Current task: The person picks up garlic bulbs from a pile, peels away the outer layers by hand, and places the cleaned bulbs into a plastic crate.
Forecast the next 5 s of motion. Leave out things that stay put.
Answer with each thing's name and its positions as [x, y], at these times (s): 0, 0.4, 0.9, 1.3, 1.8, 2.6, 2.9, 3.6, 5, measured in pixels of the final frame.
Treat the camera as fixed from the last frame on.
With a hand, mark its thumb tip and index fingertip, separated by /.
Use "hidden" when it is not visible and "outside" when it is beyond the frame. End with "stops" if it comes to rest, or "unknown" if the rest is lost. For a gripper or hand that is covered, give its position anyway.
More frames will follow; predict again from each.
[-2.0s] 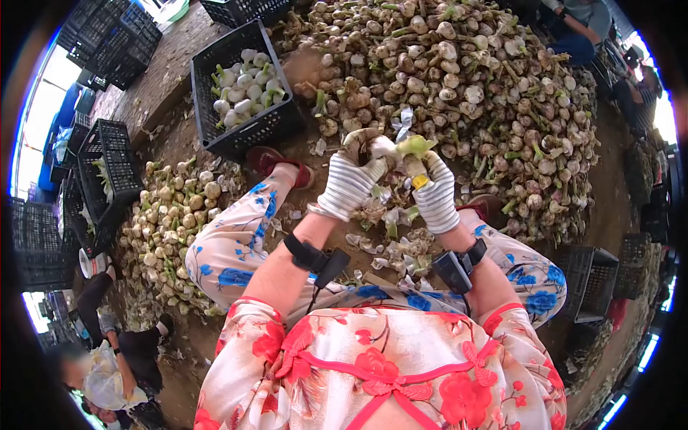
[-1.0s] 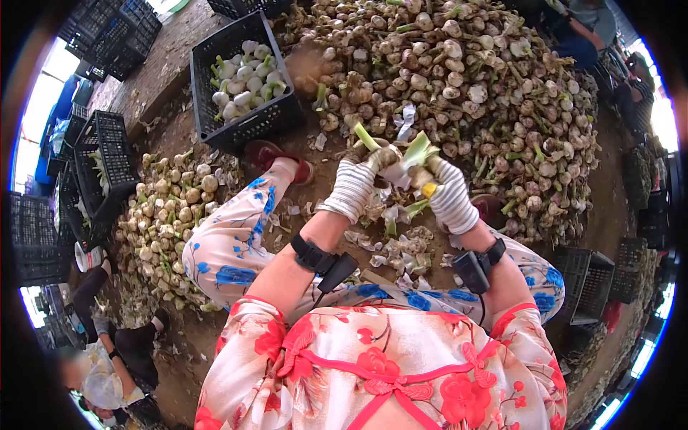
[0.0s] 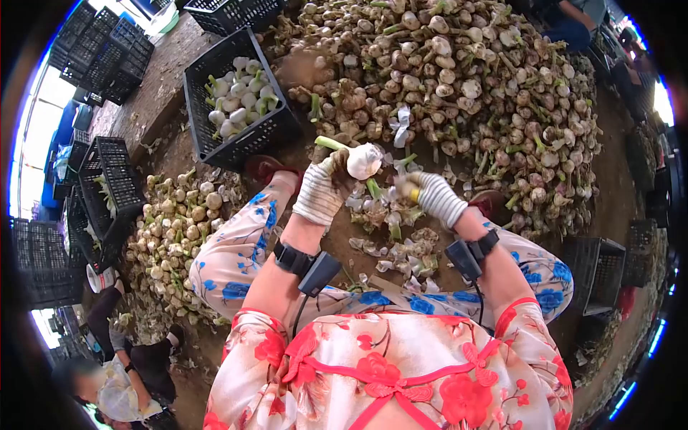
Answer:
garlic bulb with green stem: [363, 161] [362, 159] [261, 99] hidden hidden hidden hidden hidden hidden
garlic bulb with green stem: hidden hidden hidden hidden [364, 125] [381, 182] [378, 172] [361, 166] [367, 170]
left hand: [344, 155]/[346, 145] [335, 150]/[339, 142] [241, 120]/[263, 111] [346, 144]/[341, 136] [358, 118]/[363, 116] [358, 153]/[382, 163] [379, 172]/[380, 162] [376, 178]/[361, 150] [370, 166]/[361, 150]
right hand: [399, 189]/[399, 179] [397, 190]/[402, 192] [440, 142]/[446, 149] [472, 92]/[483, 91] [382, 130]/[387, 111] [397, 166]/[393, 164] [403, 165]/[396, 164] [398, 172]/[395, 159] [399, 170]/[397, 169]

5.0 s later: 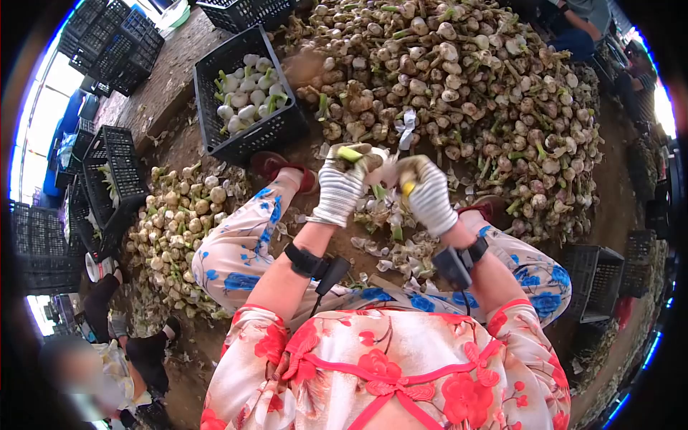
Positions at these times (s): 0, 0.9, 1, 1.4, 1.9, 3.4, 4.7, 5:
garlic bulb with green stem: [373, 167] [327, 142] [327, 127] [330, 137] hidden hidden hidden hidden
left hand: [377, 163]/[368, 147] [313, 123]/[323, 127] [312, 109]/[325, 112] [314, 120]/[324, 123] [338, 126]/[340, 127] [377, 146]/[406, 160] [399, 160]/[394, 143] [391, 163]/[387, 144]
right hand: [405, 168]/[402, 167] [411, 172]/[416, 172] [408, 148]/[411, 139] [361, 185]/[364, 190] [473, 112]/[472, 97] [413, 156]/[408, 153] [412, 158]/[405, 154] [424, 148]/[420, 144]

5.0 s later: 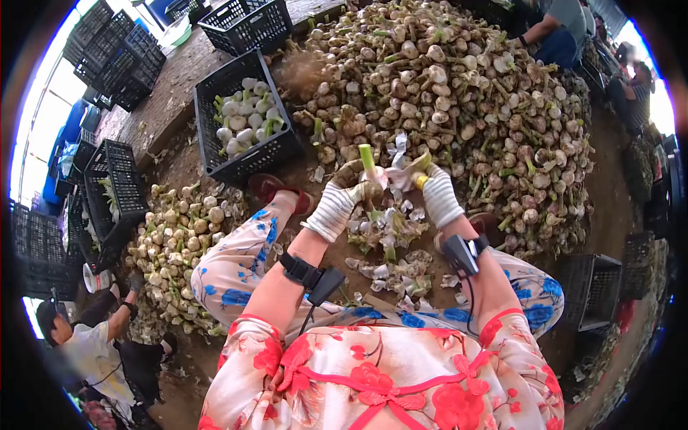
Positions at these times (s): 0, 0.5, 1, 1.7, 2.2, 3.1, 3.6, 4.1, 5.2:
garlic bulb with green stem: [375, 183] [375, 191] [367, 180] [365, 221] hidden hidden hidden hidden hidden
left hand: [378, 186]/[375, 168] [381, 195]/[377, 171] [370, 179]/[368, 167] [364, 204]/[367, 206] [368, 214]/[370, 208] [367, 214]/[371, 207] [361, 204]/[361, 200] [350, 228]/[352, 225] [387, 224]/[386, 218]
right hand: [411, 170]/[408, 167] [391, 187]/[392, 184] [395, 182]/[392, 181] [401, 208]/[404, 205] [394, 217]/[390, 217] [570, 197]/[569, 201] [524, 325]/[522, 331] [407, 216]/[408, 215] [529, 217]/[534, 221]

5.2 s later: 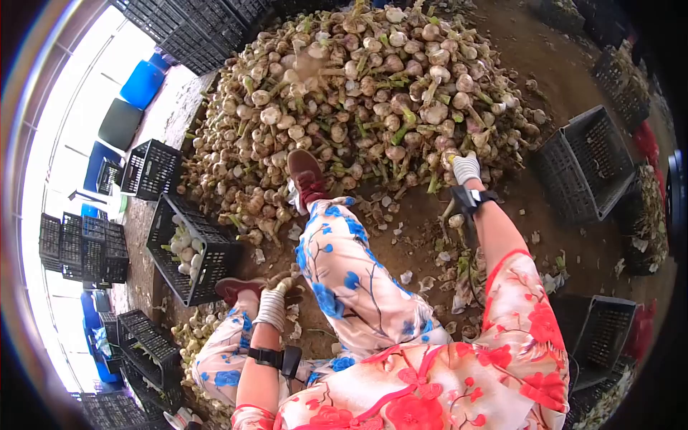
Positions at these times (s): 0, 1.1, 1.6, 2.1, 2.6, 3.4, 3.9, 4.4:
garlic bulb with green stem: hidden [260, 315] [265, 297] [279, 293] [285, 278] [273, 290] [260, 284] [271, 271]
left hand: [288, 279]/[290, 274] [226, 298]/[262, 284] [262, 310]/[252, 287] [244, 292]/[289, 288] [286, 280]/[269, 260] [262, 273]/[263, 265] [235, 276]/[250, 268] [250, 269]/[265, 264]
right hand: [450, 159]/[463, 154] [256, 315]/[255, 306] [282, 281]/[279, 273] [289, 278]/[286, 264] [305, 268]/[303, 255] [293, 289]/[287, 280] [326, 297]/[313, 267] [308, 313]/[310, 306]

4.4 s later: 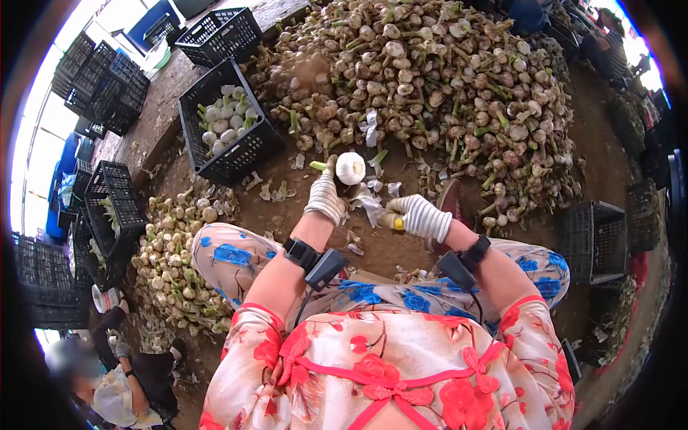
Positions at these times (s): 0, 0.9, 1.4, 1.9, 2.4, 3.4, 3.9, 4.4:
brown unpeeled garlic bulb: hidden hidden [435, 149] [388, 197] [337, 184] [397, 198] [396, 160] [415, 153]
left hand: [331, 154]/[346, 159] [331, 155]/[328, 149] [366, 155]/[366, 152] [343, 165]/[344, 161] [339, 180]/[341, 176] [394, 162]/[404, 166] [412, 181]/[406, 154] [420, 177]/[404, 136]
right hand: [384, 221]/[382, 217] [444, 151]/[456, 155] [450, 158]/[450, 159] [398, 203]/[402, 187] [378, 184]/[380, 183] [411, 162]/[402, 162] [436, 146]/[416, 154] [444, 146]/[416, 149]

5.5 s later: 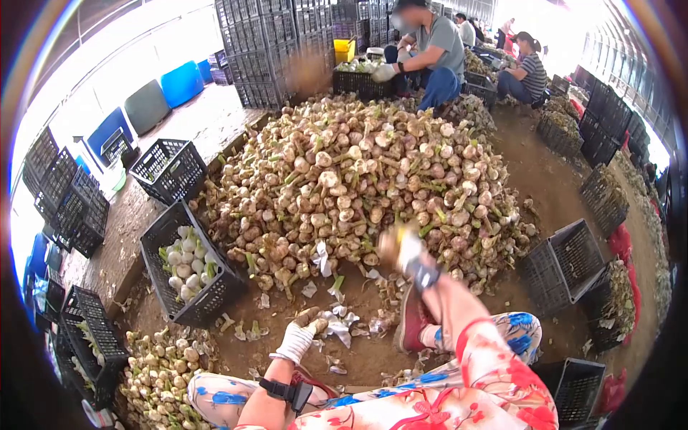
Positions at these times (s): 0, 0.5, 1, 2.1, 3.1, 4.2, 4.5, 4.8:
garlic bulb with thick green stem: hidden hidden hidden [353, 280] [351, 308] [348, 311] [339, 316] [347, 322]
left hand: [323, 322]/[319, 310] [329, 327]/[325, 316] [330, 328]/[326, 319] [380, 294]/[342, 263] [340, 301]/[363, 299] [348, 330]/[343, 302] [334, 317]/[337, 300] [346, 323]/[341, 302]
right hand: [403, 218]/[388, 220] [437, 224]/[435, 227] [469, 206]/[474, 193] [372, 275]/[367, 261] [372, 294]/[366, 291] [365, 276]/[359, 267] [369, 300]/[361, 288] [358, 308]/[354, 293]

